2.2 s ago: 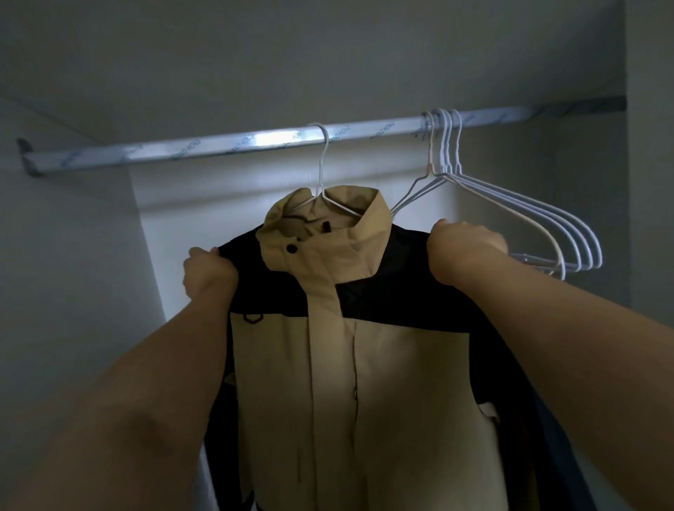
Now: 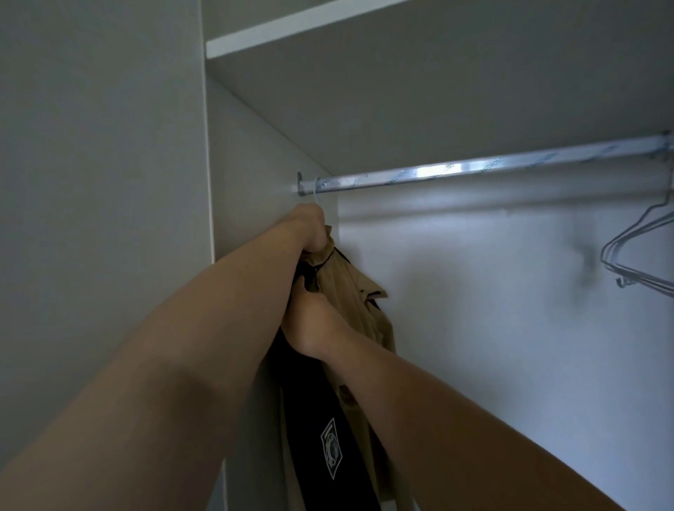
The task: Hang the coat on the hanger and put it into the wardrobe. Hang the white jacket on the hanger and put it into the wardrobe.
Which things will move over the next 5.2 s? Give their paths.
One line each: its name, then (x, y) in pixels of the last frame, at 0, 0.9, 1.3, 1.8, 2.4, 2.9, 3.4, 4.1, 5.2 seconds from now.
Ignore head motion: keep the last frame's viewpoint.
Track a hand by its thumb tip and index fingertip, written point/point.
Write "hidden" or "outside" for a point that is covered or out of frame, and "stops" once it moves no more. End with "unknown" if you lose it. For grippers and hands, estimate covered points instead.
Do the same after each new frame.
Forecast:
tan and black coat: (337, 379) (374, 286) (374, 286) (374, 286) (374, 286) (374, 286) (374, 286) (374, 286) hidden
pink wire hanger: (642, 248) (642, 248) (642, 248) (642, 248) (642, 248) outside (673, 258) outside hidden
left hand: (322, 235)/(312, 237) (644, 316)/(628, 329) outside outside outside outside outside outside unknown
right hand: (284, 301)/(298, 280) outside unknown

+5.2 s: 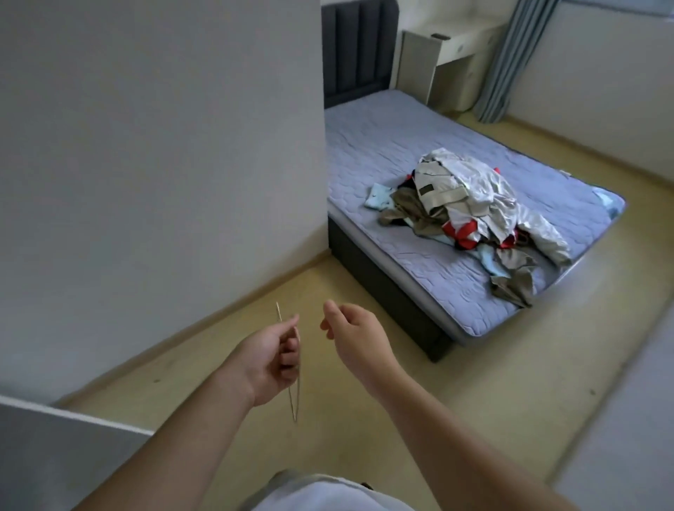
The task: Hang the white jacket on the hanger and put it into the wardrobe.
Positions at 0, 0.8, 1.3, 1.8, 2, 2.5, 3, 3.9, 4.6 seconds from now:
pink wire hanger: (291, 363) (518, 181) (609, 140) (606, 118) (603, 112) (575, 128) (554, 148) (550, 141) (595, 124)
white jacket with dark lettering: (471, 198) (471, 198) (471, 198) (471, 198) (471, 198) (471, 198) (471, 198) (472, 181) (512, 166)
left hand: (302, 320)/(293, 336) (507, 198)/(508, 202) (569, 160)/(575, 159) (587, 137)/(585, 136) (582, 147)/(583, 146) (540, 157)/(540, 160) (482, 187)/(472, 187) (469, 175)/(464, 173) (517, 146)/(514, 141)
right hand: (329, 300)/(322, 330) (540, 196)/(538, 212) (639, 168)/(645, 183) (615, 129)/(608, 138) (590, 117)/(589, 126) (568, 134)/(560, 142) (546, 157)/(538, 166) (534, 154)/(532, 163) (558, 140)/(560, 142)

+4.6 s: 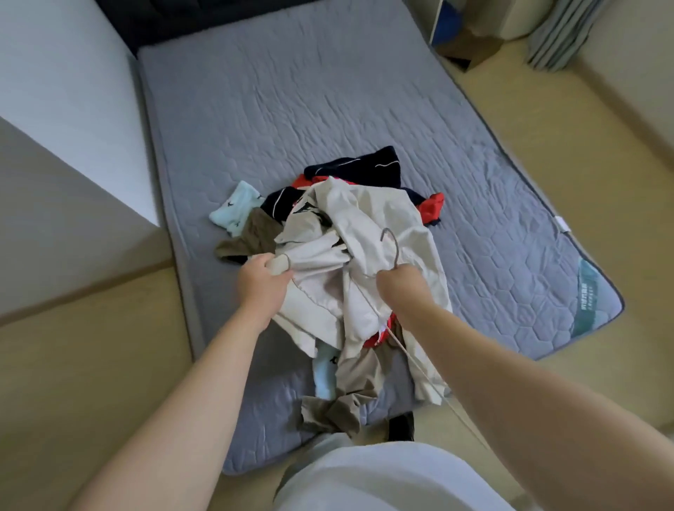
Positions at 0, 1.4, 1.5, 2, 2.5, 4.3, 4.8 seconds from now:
pink wire hanger: (398, 321) (400, 370) (400, 362) (408, 248) (439, 135) hidden (341, 338)
white jacket with dark lettering: (348, 263) (326, 314) (322, 317) (371, 298) (375, 281) (400, 367) (312, 355)
left hand: (292, 269)/(283, 260) (218, 235)/(238, 286) (221, 242)/(223, 289) (310, 303)/(313, 298) (348, 174)/(351, 193) (404, 415)/(378, 372) (198, 288)/(211, 292)
right hand: (385, 279)/(385, 285) (327, 303)/(339, 312) (341, 301)/(347, 301) (363, 190)/(363, 198) (438, 189)/(460, 179) unknown

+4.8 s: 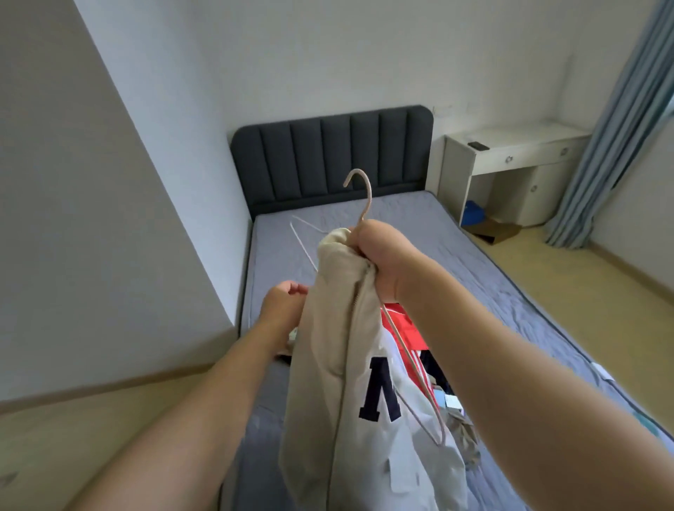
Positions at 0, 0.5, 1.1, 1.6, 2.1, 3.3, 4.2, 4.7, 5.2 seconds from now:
pink wire hanger: (377, 295) (319, 272) (365, 288) (342, 315) (310, 353) (279, 355) (268, 335) (245, 333) (231, 330)
white jacket with dark lettering: (353, 385) (297, 380) (296, 382) (269, 391) (276, 420) (264, 406) (208, 412) (198, 409) (194, 404)
left hand: (306, 299)/(314, 298) (256, 348)/(256, 358) (221, 278)/(219, 289) (232, 267)/(222, 271) (181, 333)/(181, 336) (253, 361)/(249, 337) (222, 285)/(176, 310) (201, 292)/(151, 313) (162, 275)/(138, 305)
right hand: (350, 254)/(336, 250) (304, 243)/(291, 237) (342, 258)/(335, 268) (328, 264)/(325, 243) (304, 322)/(305, 343) (259, 311)/(268, 309) (264, 291)/(264, 291) (233, 311)/(220, 310) (204, 294)/(225, 300)

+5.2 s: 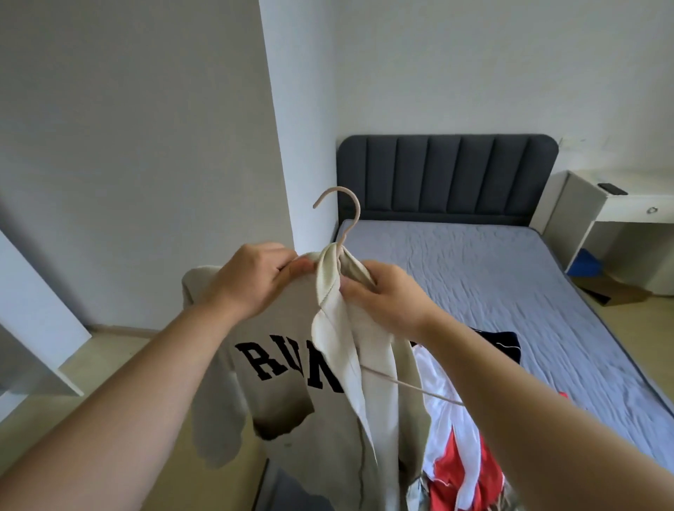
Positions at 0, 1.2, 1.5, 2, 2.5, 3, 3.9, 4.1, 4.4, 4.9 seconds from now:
pink wire hanger: (353, 321) (361, 330) (345, 310) (294, 291) (195, 288) (144, 303) outside outside outside outside
white jacket with dark lettering: (311, 379) (321, 395) (300, 381) (256, 384) (230, 398) (180, 388) (60, 441) outside outside outside
left hand: (312, 256)/(279, 278) (358, 283)/(340, 278) (344, 257)/(320, 256) (287, 234)/(259, 242) (191, 255)/(161, 274) (164, 285)/(128, 306) outside outside outside outside
right hand: (336, 282)/(350, 292) (340, 287)/(326, 307) (366, 357)/(341, 350) (320, 391)/(315, 381) (332, 313)/(331, 333) (211, 266)/(230, 278) (57, 307)/(72, 309) outside outside outside

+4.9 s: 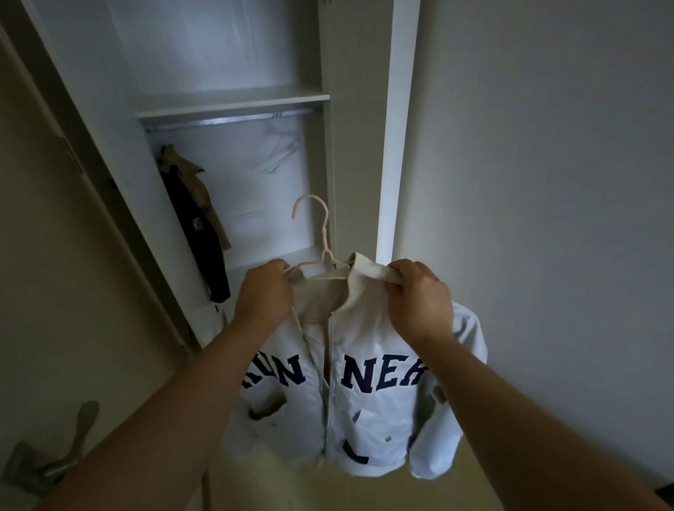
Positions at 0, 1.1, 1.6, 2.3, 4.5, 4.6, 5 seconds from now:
pink wire hanger: (326, 261) (276, 167) (267, 157) (239, 141) (265, 135) stops
white jacket with dark lettering: (342, 374) (293, 229) (287, 208) (252, 192) (274, 179) stops
left hand: (273, 285)/(287, 281) (263, 171)/(263, 175) (267, 154)/(257, 160) (239, 139)/(232, 143) (254, 161)/(252, 153) (253, 168)/(254, 164) (251, 200)/(252, 200)
right hand: (394, 278)/(390, 273) (302, 167)/(302, 168) (279, 165)/(282, 168) (248, 145)/(251, 147) (279, 159)/(277, 150) (276, 163)/(275, 157) (274, 196)/(273, 196)

